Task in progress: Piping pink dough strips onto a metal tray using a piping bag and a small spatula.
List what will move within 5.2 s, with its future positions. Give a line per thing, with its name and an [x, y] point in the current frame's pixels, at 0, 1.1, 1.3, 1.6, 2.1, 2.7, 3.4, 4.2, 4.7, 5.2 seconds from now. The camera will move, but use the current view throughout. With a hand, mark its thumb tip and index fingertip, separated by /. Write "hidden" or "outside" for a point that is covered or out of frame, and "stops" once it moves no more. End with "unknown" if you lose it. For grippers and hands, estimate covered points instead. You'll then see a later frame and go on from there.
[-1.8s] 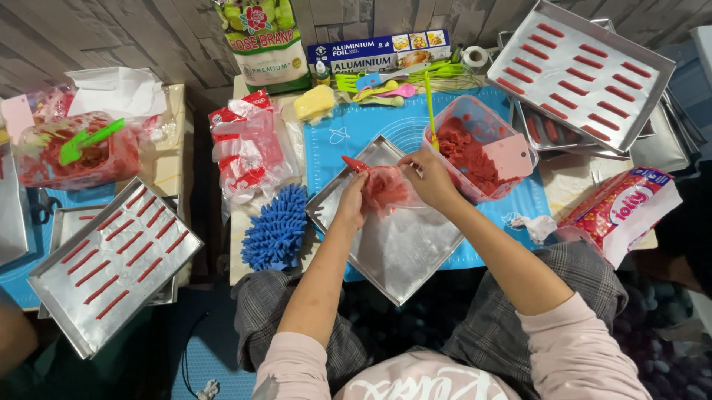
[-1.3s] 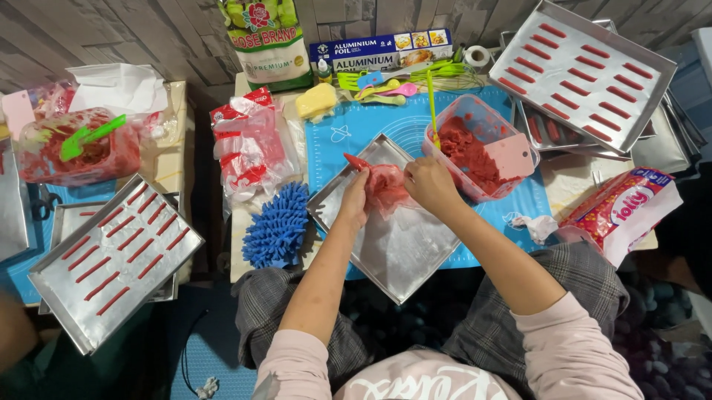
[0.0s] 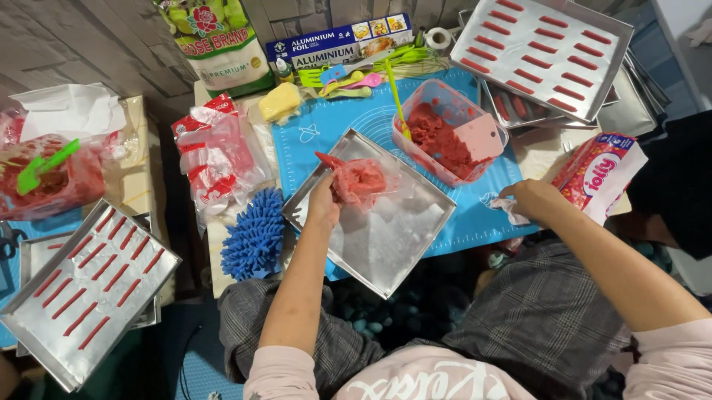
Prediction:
crumpled white tissue: [510, 208] [513, 176] [513, 176] [513, 176] [514, 186] [407, 191] [384, 196] [400, 200] [401, 198] [364, 182]
left hand: [337, 165]/[341, 168] [338, 171]/[341, 170] [337, 172]/[341, 170] [338, 172]/[342, 170] [327, 182]/[320, 176] [419, 209]/[391, 178] [391, 204]/[392, 195] [393, 204]/[398, 194] [395, 200]/[396, 194] [360, 188]/[359, 182]
right hand: [515, 209]/[501, 196] [586, 109]/[563, 139] [590, 105]/[573, 140] [567, 117]/[557, 143] [513, 183]/[517, 166] [416, 199]/[424, 178] [414, 210]/[402, 178] [424, 214]/[409, 172] [427, 213]/[413, 171] [457, 183]/[448, 150]

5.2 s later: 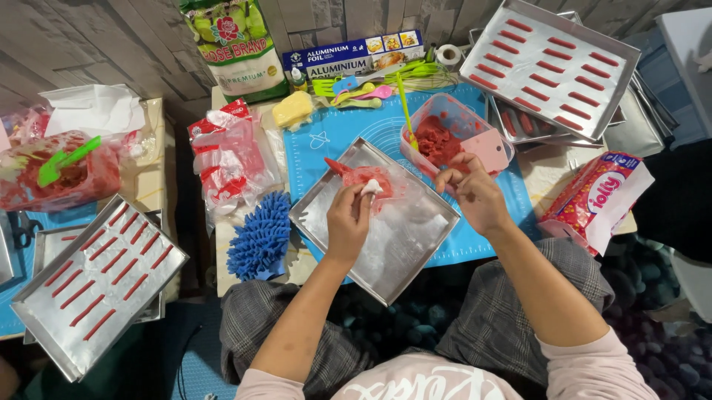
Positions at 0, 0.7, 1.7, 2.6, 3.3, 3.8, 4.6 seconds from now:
crumpled white tissue: [372, 188] [385, 196] [407, 210] [453, 182] [533, 198] stops
pink dough scraper: [485, 150] [485, 150] [485, 150] [485, 150] [486, 153] [487, 156] [491, 134]
left hand: [368, 194]/[367, 189] [387, 201]/[388, 192] [396, 212]/[401, 211] [403, 219]/[396, 199] [341, 210]/[336, 213] [310, 200]/[305, 217] [354, 277]/[347, 286]
right hand: [463, 194]/[455, 162] [427, 221]/[405, 201] [443, 212]/[431, 177] [454, 189]/[450, 186] [492, 148]/[505, 144] [497, 148]/[500, 149] [511, 134]/[505, 128]

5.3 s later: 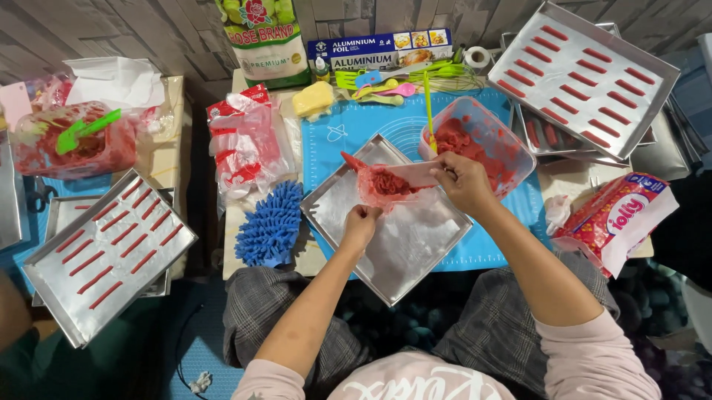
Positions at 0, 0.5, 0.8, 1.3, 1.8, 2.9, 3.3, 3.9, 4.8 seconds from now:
clear piping bag with pink dough: [384, 186] [382, 187] [382, 187] [373, 188] [351, 184] stops
pink dough scraper: [413, 174] [409, 180] [407, 183] [410, 190] [397, 207] [383, 211] [377, 208] [373, 208] [371, 212]
small yellow-green spatula: [429, 113] [429, 113] [429, 113] [429, 113] [429, 113] [462, 129] [466, 159] [479, 148] [383, 211]
left hand: [383, 210]/[375, 218] [361, 204]/[363, 207] [367, 203]/[369, 200] [366, 208]/[371, 212] [400, 247]/[404, 264] [392, 228]/[392, 234] [382, 221]/[389, 221] stops
right hand: [434, 172]/[432, 168] [422, 178]/[424, 177] [422, 179]/[423, 175] [427, 183]/[428, 176] [413, 205]/[419, 192] [463, 122]/[463, 114] [487, 169]/[487, 171] [518, 148]/[508, 151] [412, 210]/[411, 207]

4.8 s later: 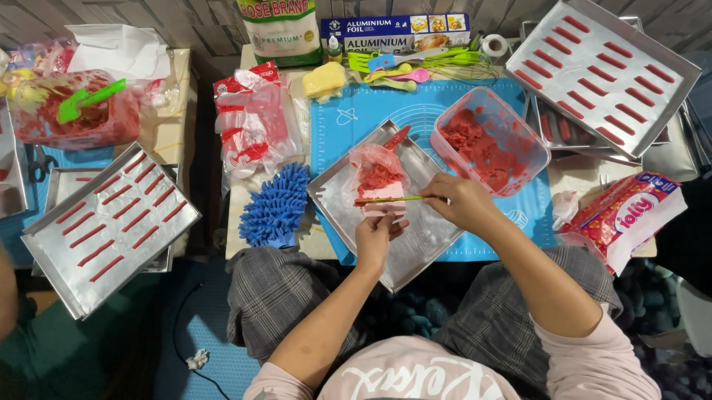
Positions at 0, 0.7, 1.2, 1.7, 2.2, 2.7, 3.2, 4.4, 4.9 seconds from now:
small yellow-green spatula: [394, 199] [393, 187] [395, 188] [393, 184] [401, 177] [401, 175] [404, 185] [412, 179] [411, 179]
left hand: [393, 213]/[396, 212] [394, 212]/[395, 214] [385, 208]/[388, 215] [382, 219]/[383, 225] [374, 218]/[378, 222] [372, 214]/[378, 219] [373, 211]/[379, 216] [369, 216]/[379, 220] [360, 218]/[366, 222]
right hand: [424, 200]/[423, 197] [416, 189]/[416, 187] [419, 191]/[420, 189] [415, 188]/[416, 186] [419, 188]/[417, 182] [428, 185]/[426, 184] [427, 199]/[427, 198] [432, 193]/[428, 191] [431, 191]/[435, 192]

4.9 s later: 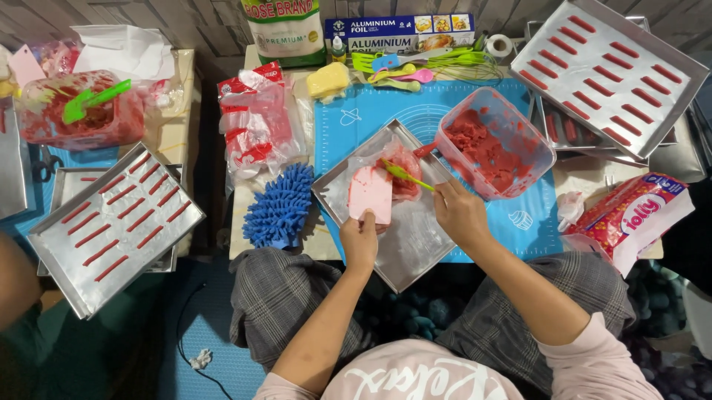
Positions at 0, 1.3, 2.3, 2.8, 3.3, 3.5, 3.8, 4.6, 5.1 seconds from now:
small yellow-green spatula: [413, 179] [428, 179] [396, 203] [415, 193] [389, 210] [394, 204] [409, 195] [390, 212] [408, 196]
left hand: [361, 218]/[368, 222] [365, 230]/[373, 206] [369, 213]/[363, 199] [367, 216]/[363, 204] [370, 218]/[365, 203] [371, 218]/[365, 202] [372, 218]/[365, 201] [366, 213]/[361, 198] [366, 215]/[358, 197]
right hand: [433, 192]/[437, 192] [449, 192]/[450, 188] [412, 230]/[413, 226] [425, 220]/[426, 216] [408, 234]/[410, 232] [414, 227]/[415, 226] [424, 218]/[424, 217] [408, 233]/[410, 233] [422, 219]/[423, 220]

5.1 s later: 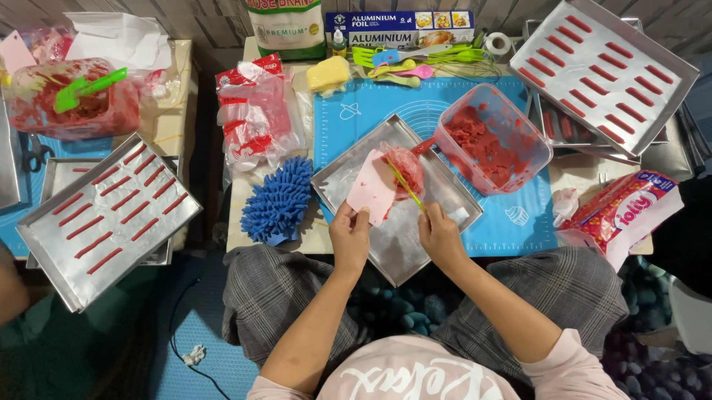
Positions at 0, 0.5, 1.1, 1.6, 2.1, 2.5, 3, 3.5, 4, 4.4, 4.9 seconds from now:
pink dough scraper: [373, 188] [362, 161] [365, 174] [365, 187] [373, 191] [362, 184] [369, 197] [388, 212] [388, 212] [380, 210] [392, 210]
small yellow-green spatula: [408, 190] [397, 197] [410, 188] [401, 197] [416, 182] [396, 202] [408, 190] [417, 182] [413, 197] [415, 210] [427, 183]
left hand: [367, 209]/[359, 191] [358, 185]/[353, 170] [361, 196]/[355, 180] [358, 206]/[352, 191] [363, 209]/[358, 191] [355, 204]/[351, 191] [359, 211]/[353, 192] [371, 227]/[371, 212] [374, 224]/[373, 208] [369, 221]/[369, 205] [377, 219]/[375, 199]
right hand: [422, 213]/[423, 214] [413, 223]/[415, 219] [426, 208]/[426, 209] [417, 218]/[418, 216] [432, 204]/[432, 205] [417, 220]/[416, 220] [428, 208]/[426, 207] [430, 205]/[420, 206] [425, 218]/[415, 223] [429, 230]/[419, 237] [451, 217]/[446, 200]

